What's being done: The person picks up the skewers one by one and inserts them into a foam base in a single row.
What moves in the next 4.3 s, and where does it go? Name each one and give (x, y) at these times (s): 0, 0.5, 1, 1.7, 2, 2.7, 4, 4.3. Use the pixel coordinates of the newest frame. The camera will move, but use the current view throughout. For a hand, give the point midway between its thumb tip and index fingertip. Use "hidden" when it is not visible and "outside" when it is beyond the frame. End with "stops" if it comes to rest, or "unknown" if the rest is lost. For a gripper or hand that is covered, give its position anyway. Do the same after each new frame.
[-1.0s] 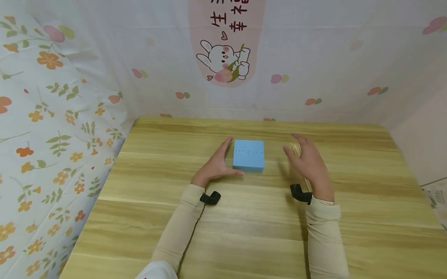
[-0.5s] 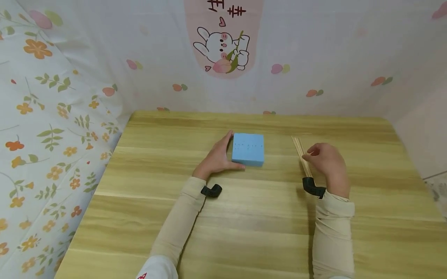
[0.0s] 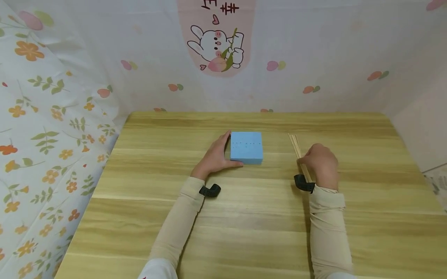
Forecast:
thin bamboo skewer: hidden hidden hidden hidden (306, 142) (246, 120) (236, 122) (236, 123)
right hand: (305, 164) (306, 162) (306, 161) (309, 160) (308, 147) (245, 119) (235, 126) (235, 127)

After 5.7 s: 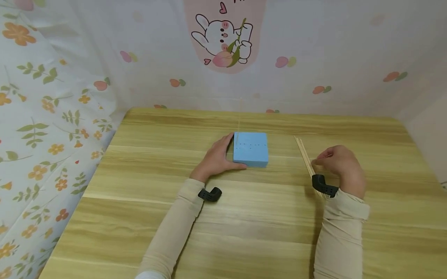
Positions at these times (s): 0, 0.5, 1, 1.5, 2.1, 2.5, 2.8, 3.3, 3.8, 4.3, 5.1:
thin bamboo skewer: hidden hidden hidden hidden (313, 147) (304, 120) (275, 115) (252, 116) (249, 117) stops
right hand: (319, 164) (314, 168) (315, 166) (317, 166) (317, 151) (304, 123) (274, 116) (249, 120) (246, 122) stops

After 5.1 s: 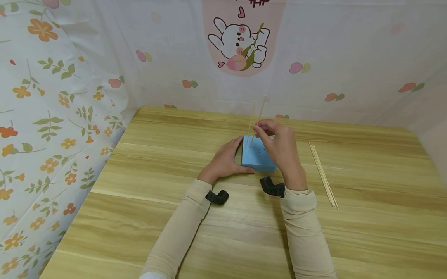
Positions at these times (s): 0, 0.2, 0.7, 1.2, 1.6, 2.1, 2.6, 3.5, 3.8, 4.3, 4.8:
right hand: (257, 127) (256, 128) (256, 130) (255, 131) (255, 131) (257, 131) (300, 150) (327, 175) stops

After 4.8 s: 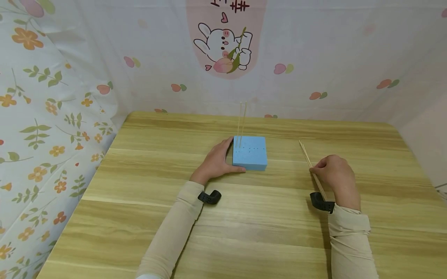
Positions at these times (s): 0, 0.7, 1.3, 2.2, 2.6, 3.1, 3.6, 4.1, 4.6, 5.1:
thin bamboo skewer: hidden (306, 150) (267, 121) (250, 123) stops
right hand: (316, 172) (308, 153) (266, 123) (248, 129) (248, 130) (247, 131) (247, 131) (247, 131) (253, 133) (310, 151)

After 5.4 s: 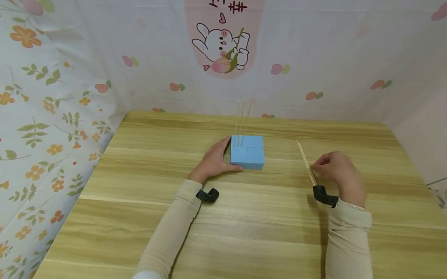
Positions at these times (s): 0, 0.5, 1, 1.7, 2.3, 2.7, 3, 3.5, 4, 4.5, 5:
thin bamboo skewer: hidden hidden hidden (318, 155) (301, 128) (259, 121) (257, 123) (255, 124) (254, 124) (253, 125) (252, 127)
right hand: (317, 169) (316, 172) (317, 172) (321, 156) (302, 128) (260, 123) (256, 126) (253, 128) (252, 130) stops

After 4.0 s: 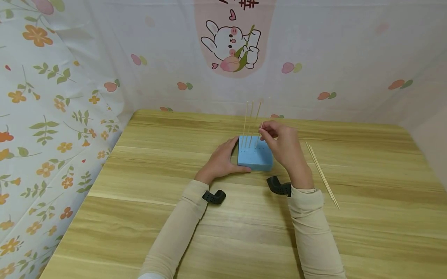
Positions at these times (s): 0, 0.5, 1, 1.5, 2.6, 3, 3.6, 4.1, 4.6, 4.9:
right hand: (261, 131) (261, 130) (261, 132) (261, 133) (328, 177) stops

